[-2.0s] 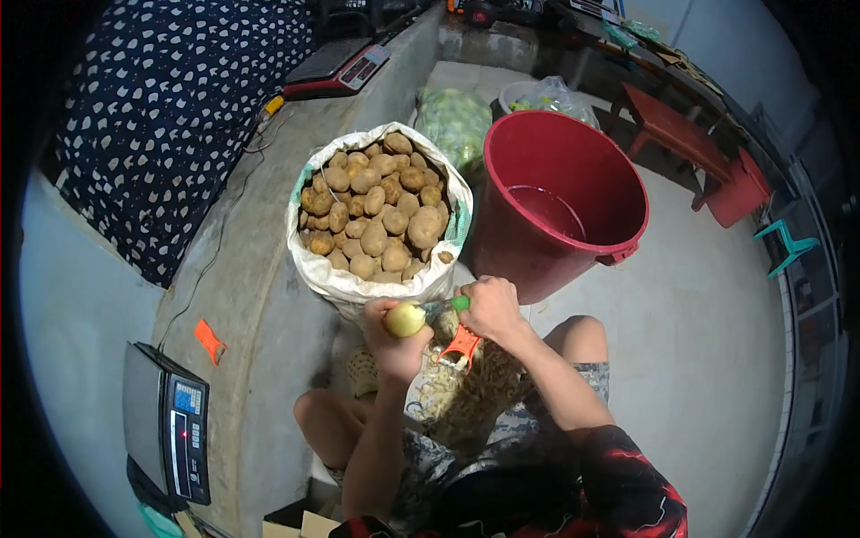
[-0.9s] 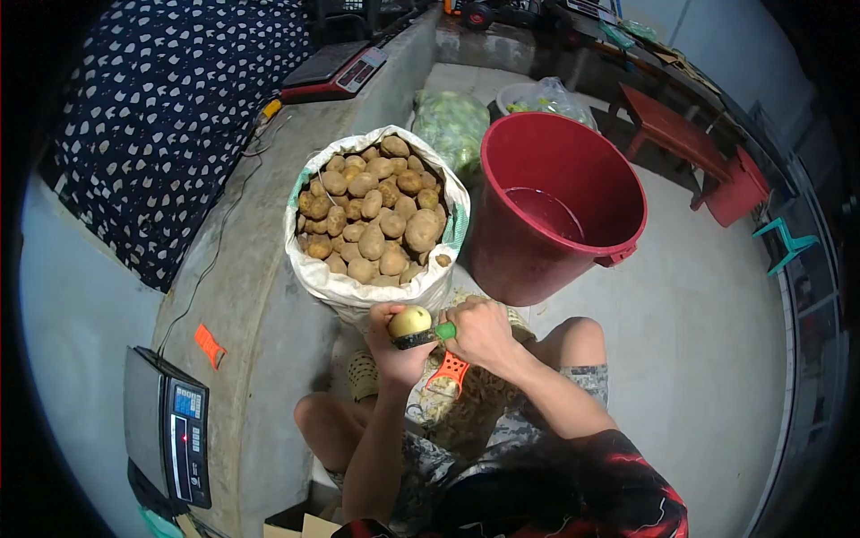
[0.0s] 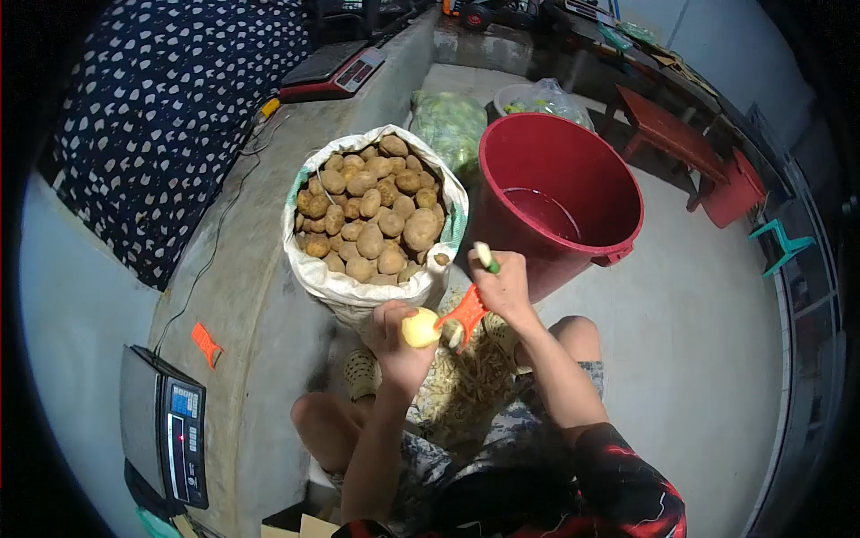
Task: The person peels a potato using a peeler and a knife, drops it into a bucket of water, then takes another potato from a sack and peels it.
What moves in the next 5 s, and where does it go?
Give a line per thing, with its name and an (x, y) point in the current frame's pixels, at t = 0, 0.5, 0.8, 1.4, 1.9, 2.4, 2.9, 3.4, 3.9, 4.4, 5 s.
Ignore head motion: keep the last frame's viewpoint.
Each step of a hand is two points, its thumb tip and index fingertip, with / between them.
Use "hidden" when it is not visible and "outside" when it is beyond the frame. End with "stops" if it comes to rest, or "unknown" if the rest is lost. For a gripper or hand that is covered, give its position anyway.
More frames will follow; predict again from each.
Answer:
peeled yellow potato: (419, 328) (438, 334) (427, 331) (430, 335) (419, 331) (432, 342) stops
green-handled knife: (488, 261) (477, 256) (475, 262) (519, 245) (495, 254) (484, 293) (507, 259) (472, 290) (482, 253) (482, 276) (494, 254)
orange Y-shaped peeler: (465, 315) (465, 312) (459, 317) (487, 293) (470, 303) (454, 331) (473, 298) (458, 330) (469, 299) (459, 323) (471, 295)
left hand: (429, 331)/(411, 315) (452, 336)/(433, 318) (449, 339)/(423, 320) (451, 345)/(423, 319) (405, 315)/(408, 313) (423, 320)/(427, 317) (425, 326)/(423, 325) (420, 325)/(414, 325) (415, 324)/(414, 325) (413, 322)/(425, 323) (412, 323)/(417, 320)
right hand: (476, 268)/(480, 273) (478, 260)/(481, 263) (471, 261)/(475, 265) (499, 242)/(502, 258) (480, 257)/(487, 268) (465, 264)/(478, 281) (485, 244)/(494, 263) (466, 272)/(470, 276) (481, 254)/(484, 262) (466, 268)/(475, 279) (482, 256)/(488, 264)

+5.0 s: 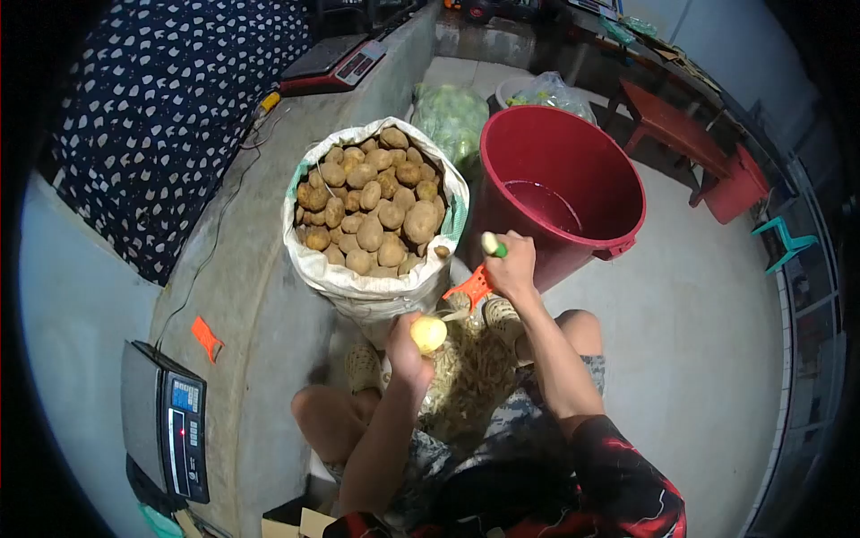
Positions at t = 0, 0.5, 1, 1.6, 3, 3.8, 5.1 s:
peeled yellow potato: (427, 334) (424, 327) (417, 317) (415, 321) (432, 330) (486, 249) hidden
green-handled knife: (494, 246) (503, 245) (505, 247) (498, 255) (478, 264) hidden (571, 238)
orange Y-shaped peeler: (472, 288) (478, 293) (479, 293) (482, 305) (466, 313) (551, 269) (552, 275)
left hand: (412, 316)/(417, 313) (412, 314)/(409, 304) (392, 300)/(413, 298) (386, 302)/(422, 292) (407, 312)/(424, 307) (496, 262)/(482, 239) (379, 199)/(372, 182)
right hand: (483, 248)/(488, 256) (489, 251)/(493, 252) (489, 254)/(493, 257) (484, 259)/(492, 266) (475, 261)/(482, 271) (572, 220)/(570, 259) (551, 235)/(563, 255)

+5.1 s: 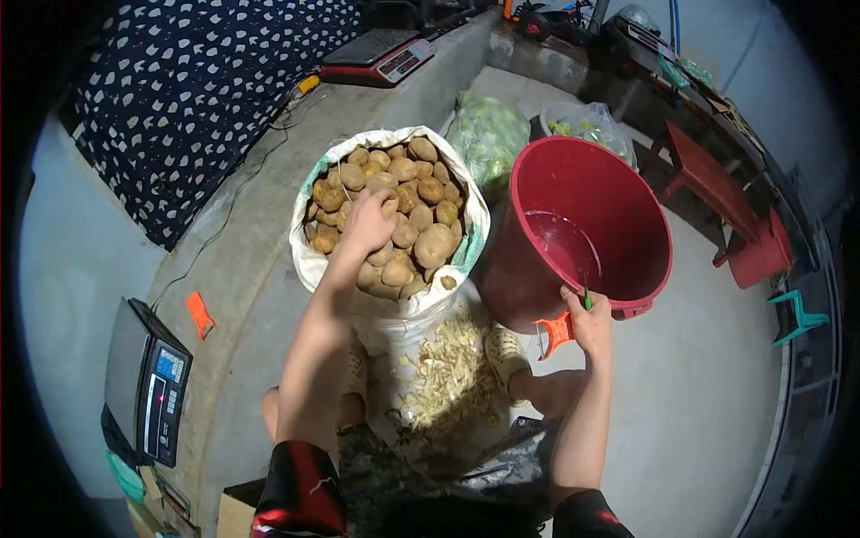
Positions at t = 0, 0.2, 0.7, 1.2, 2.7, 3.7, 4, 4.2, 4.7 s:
brown-skinned potato: hidden hidden hidden hidden (415, 328) (415, 345) (410, 348) (398, 339) (411, 345)
green-handled knife: (586, 297) (575, 295) (556, 296) (556, 294) (448, 343) (447, 343) (451, 339) (456, 334) (437, 349)
orange Y-shaped peeler: (558, 332) (547, 332) (528, 335) (528, 333) (447, 386) (450, 397) (458, 393) (456, 387) (436, 393)
left hand: (394, 215)/(390, 195) (395, 231)/(396, 210) (407, 208)/(413, 193) (406, 207)/(412, 187) (419, 347)/(406, 309) (398, 351)/(411, 324) (392, 363)/(409, 322) (390, 356)/(389, 313) (412, 371)/(397, 327)
right hand: (565, 290)/(574, 312) (556, 292)/(568, 311) (539, 297)/(551, 313) (537, 294)/(549, 309) (452, 349)/(463, 346) (448, 358)/(465, 360) (451, 360)/(467, 363) (453, 353)/(465, 350) (438, 356)/(449, 352)

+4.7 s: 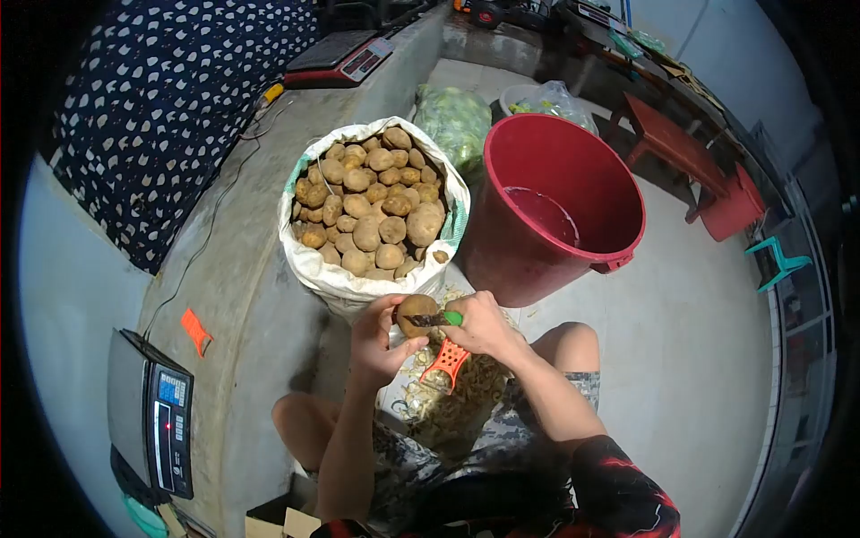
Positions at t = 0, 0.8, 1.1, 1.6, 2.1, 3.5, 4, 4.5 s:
brown-skinned potato: (418, 315) (409, 312) (417, 316) (406, 312) (418, 315) (439, 333) (434, 339) (440, 344)
green-handled knife: (441, 319) (435, 324) (446, 297) (445, 323) (444, 322) (476, 268) (489, 258) (487, 253)
orange Y-shaped peeler: (447, 362) (442, 365) (450, 347) (447, 366) (445, 361) (461, 314) (472, 305) (471, 304)
left hand: (423, 341)/(403, 299) (418, 336)/(397, 302) (419, 336)/(403, 303) (394, 334)/(396, 291) (414, 333)/(413, 299) (442, 349)/(432, 312) (435, 358)/(427, 319) (438, 362)/(437, 320)
right hand: (444, 324)/(453, 320) (441, 326)/(451, 323) (451, 309)/(463, 308) (446, 325)/(459, 325) (448, 320)/(458, 318) (469, 267)/(473, 270) (478, 257)/(486, 266) (474, 251)/(488, 268)

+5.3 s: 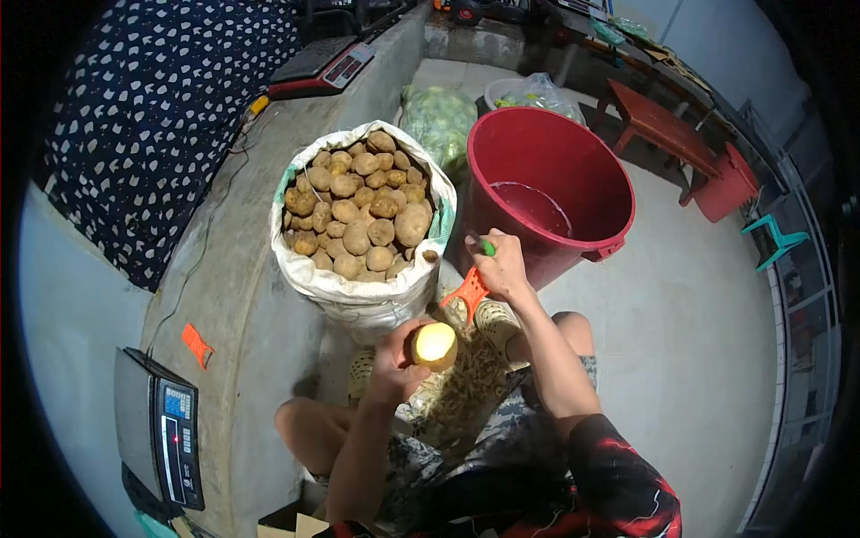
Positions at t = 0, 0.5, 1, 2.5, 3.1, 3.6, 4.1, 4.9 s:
green-handled knife: (482, 243) (476, 258) (471, 268) (466, 272) (484, 245) (477, 261) (474, 244) (475, 256)
orange Y-shaped peeler: (468, 292) (463, 313) (459, 325) (457, 321) (465, 293) (458, 317) (465, 297) (457, 309)
right hand: (471, 253)/(480, 258) (456, 259)/(473, 269) (458, 265)/(476, 272) (459, 262)/(482, 277) (471, 255)/(475, 258) (467, 269)/(472, 266) (468, 256)/(479, 259) (460, 262)/(469, 264)

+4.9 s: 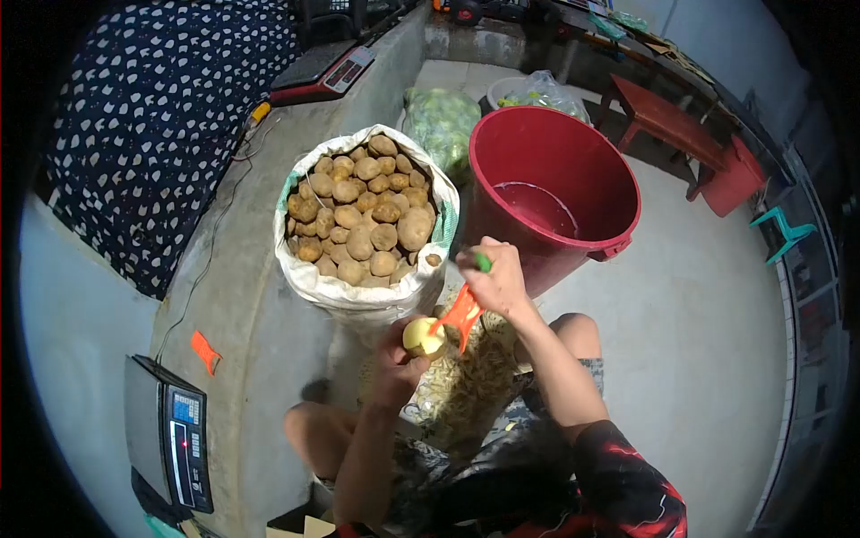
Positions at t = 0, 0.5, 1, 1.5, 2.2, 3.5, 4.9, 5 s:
brown-skinned potato: (425, 338) (429, 337) (427, 333) (431, 345) (426, 340) (428, 340) (437, 350) (439, 351)
green-handled knife: (477, 260) (466, 261) (460, 262) (450, 265) (459, 265) (472, 251) (456, 273) (459, 258)
left hand: (436, 358)/(428, 319) (436, 356)/(432, 324) (436, 348)/(427, 316) (445, 368)/(429, 329) (437, 361)/(420, 322) (425, 352)/(420, 320) (449, 373)/(438, 329) (449, 376)/(439, 332)

